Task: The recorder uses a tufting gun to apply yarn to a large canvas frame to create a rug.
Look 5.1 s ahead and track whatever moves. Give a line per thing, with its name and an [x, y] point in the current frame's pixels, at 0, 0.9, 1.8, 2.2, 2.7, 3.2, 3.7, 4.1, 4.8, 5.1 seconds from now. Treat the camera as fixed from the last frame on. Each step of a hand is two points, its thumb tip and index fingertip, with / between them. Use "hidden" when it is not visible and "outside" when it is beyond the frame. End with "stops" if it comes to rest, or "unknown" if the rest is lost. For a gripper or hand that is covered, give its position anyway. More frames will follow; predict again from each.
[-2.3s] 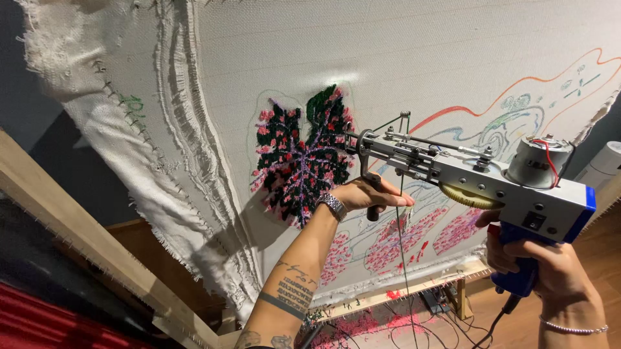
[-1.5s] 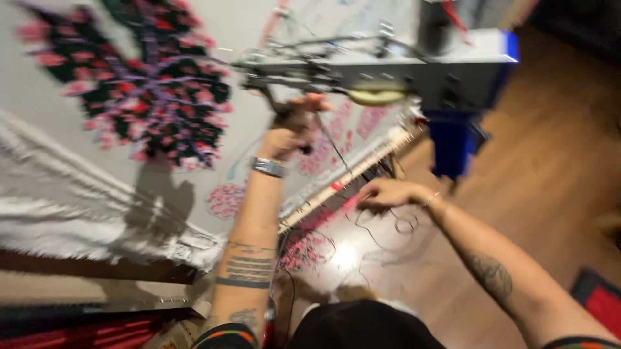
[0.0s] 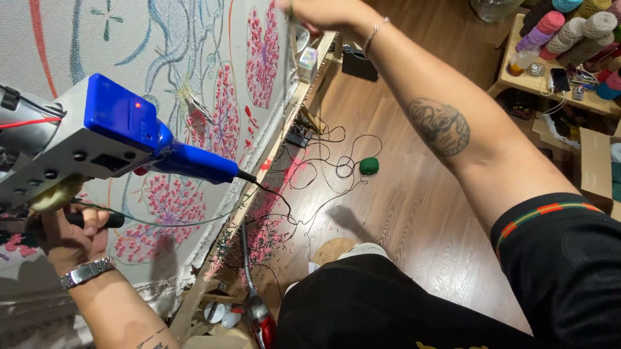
silver and blue tufting gun: [82, 145] [111, 131] [222, 94] [192, 72] [102, 30] [24, 20] outside outside outside outside
dark green yarn strand: hidden [198, 208] [203, 198] [184, 194] [109, 196] [95, 181] [85, 186] [87, 201] [81, 191] outside
left hand: [40, 197]/[69, 187] [65, 190]/[101, 184] [157, 147]/[176, 140] [115, 134]/[126, 120] outside outside outside outside outside outside

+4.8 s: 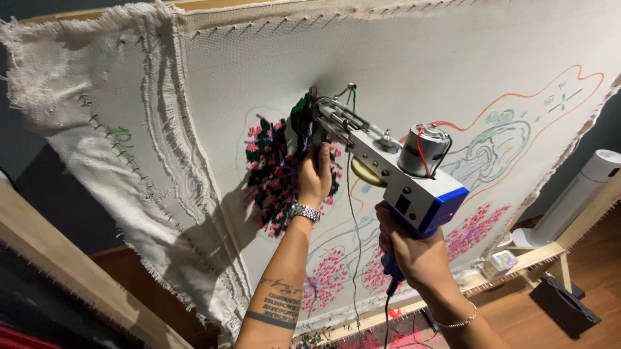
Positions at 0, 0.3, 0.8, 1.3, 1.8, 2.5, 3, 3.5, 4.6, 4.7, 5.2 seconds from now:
silver and blue tufting gun: [400, 176] [397, 177] [402, 175] [441, 172] [457, 171] [431, 171] [422, 176] [405, 179] [381, 188] stops
dark green yarn strand: [355, 223] [356, 99] [356, 92] [370, 226] [366, 225] [358, 232] [349, 238] [354, 237] [348, 234] stops
left hand: [326, 149]/[330, 150] [324, 147]/[330, 147] [325, 143]/[334, 146] [366, 160]/[374, 155] [372, 165]/[381, 156] [371, 180]/[371, 180] [370, 181]/[369, 181] [363, 173]/[362, 174] [336, 164]/[332, 160] stops
right hand: [381, 219]/[380, 214] [380, 219]/[378, 217] [388, 214]/[387, 208] [431, 216]/[424, 204] [452, 219]/[439, 200] [427, 220]/[419, 209] [415, 221]/[409, 210] [399, 221]/[396, 211] [364, 233]/[363, 217] stops

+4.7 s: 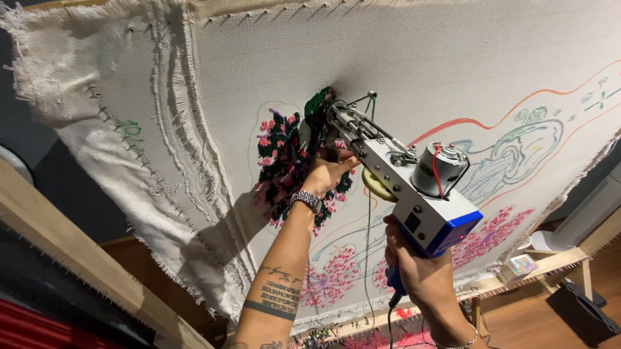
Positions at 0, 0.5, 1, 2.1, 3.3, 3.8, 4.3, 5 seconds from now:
silver and blue tufting gun: [406, 188] [407, 189] [410, 188] [433, 182] [474, 195] [464, 193] [451, 191] [477, 204]
dark green yarn strand: [369, 233] [366, 234] [373, 235] [371, 231] [395, 263] [389, 259] [391, 248] [394, 239]
left hand: [357, 160]/[354, 155] [356, 158]/[350, 152] [360, 153]/[357, 147] [367, 150]/[368, 146] [395, 195]/[391, 196] [388, 192]/[385, 193] [392, 179]/[391, 179] [333, 122]/[342, 91]
right hand: [388, 235]/[389, 222] [389, 240]/[389, 221] [392, 238]/[391, 220] [424, 235]/[420, 212] [473, 261]/[461, 238] [458, 250]/[446, 231] [441, 232]/[436, 219] [471, 258]/[462, 237]

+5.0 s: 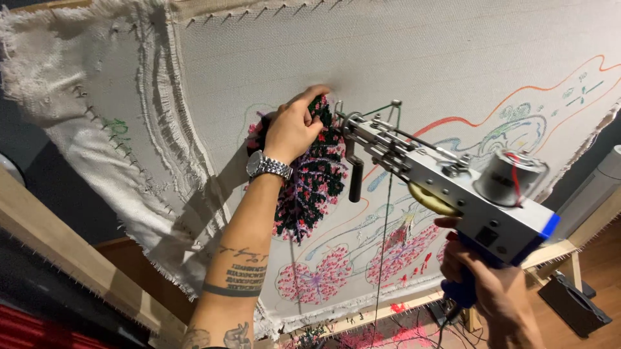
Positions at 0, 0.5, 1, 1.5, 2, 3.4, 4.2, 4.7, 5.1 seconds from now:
silver and blue tufting gun: [461, 196] [437, 188] [429, 190] [422, 199] [435, 199] [412, 187] [390, 190] [378, 187] [372, 190]
left hand: [319, 120]/[327, 89] [319, 121]/[328, 87] [320, 122]/[329, 88] [321, 121]/[328, 88] [330, 115]/[330, 86] [319, 138]/[311, 124] [307, 155]/[294, 164] [298, 148]/[284, 163] [296, 148]/[282, 158]
right hand: [456, 249]/[447, 229] [432, 236]/[430, 221] [420, 234]/[417, 217] [417, 240]/[412, 225] [429, 238]/[424, 223] [401, 229]/[401, 215] [378, 240]/[380, 226] [362, 233]/[360, 219] [360, 233]/[357, 222]

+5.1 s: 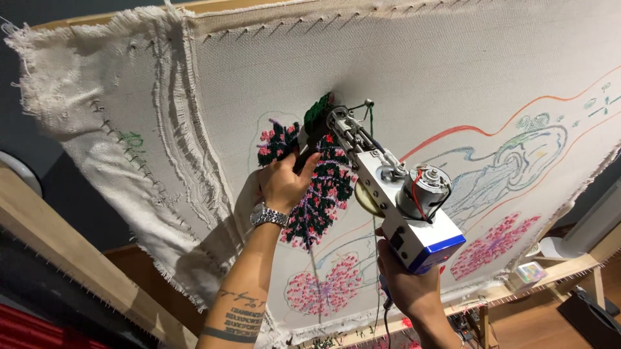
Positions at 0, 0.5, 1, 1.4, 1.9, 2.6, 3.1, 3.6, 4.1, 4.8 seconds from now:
silver and blue tufting gun: [394, 202] [393, 204] [398, 205] [402, 197] [409, 199] [488, 216] [509, 216] [481, 200] [453, 176] [436, 189]
dark green yarn strand: [376, 252] [376, 252] [376, 252] [376, 252] [376, 252] [410, 259] [408, 265] [392, 259] [395, 246] [393, 252]
left hand: [317, 157]/[302, 165] [316, 154]/[301, 166] [310, 150]/[296, 158] [311, 148]/[295, 157] [315, 147]/[297, 156] [404, 185]/[413, 174] [411, 195]/[414, 198] [400, 195]/[398, 199] [390, 162]/[393, 166] [376, 149]/[376, 153]
right hand: [381, 245]/[378, 234] [380, 247]/[377, 229] [376, 250]/[377, 238] [380, 248]/[378, 235] [390, 242]/[387, 232] [475, 271]/[470, 245] [492, 273]/[484, 246] [474, 257]/[464, 242] [439, 238]/[439, 221] [423, 241]/[421, 232]

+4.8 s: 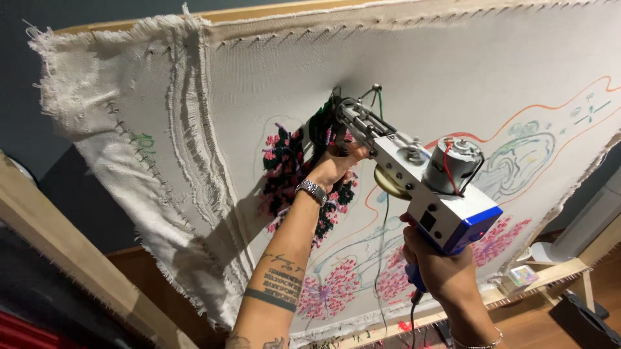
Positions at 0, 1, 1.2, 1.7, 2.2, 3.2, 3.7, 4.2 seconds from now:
silver and blue tufting gun: [419, 184] [489, 198] [486, 198] [467, 190] [442, 178] [450, 185] [491, 201] [496, 213]
dark green yarn strand: [380, 242] [399, 241] [399, 246] [394, 246] [391, 237] [398, 103] [415, 242] [413, 246]
left hand: [366, 149]/[366, 154] [403, 174]/[410, 179] [402, 182]/[405, 189] [397, 184]/[396, 191] [383, 161]/[386, 164] [383, 159]/[385, 160] [406, 178]/[412, 177] [409, 179]/[413, 181]
right hand: [406, 228]/[404, 220] [473, 245]/[467, 224] [473, 247]/[467, 227] [453, 238]/[448, 223] [429, 226]/[427, 212] [436, 229]/[433, 217] [475, 246]/[468, 228] [480, 261]/[473, 237]

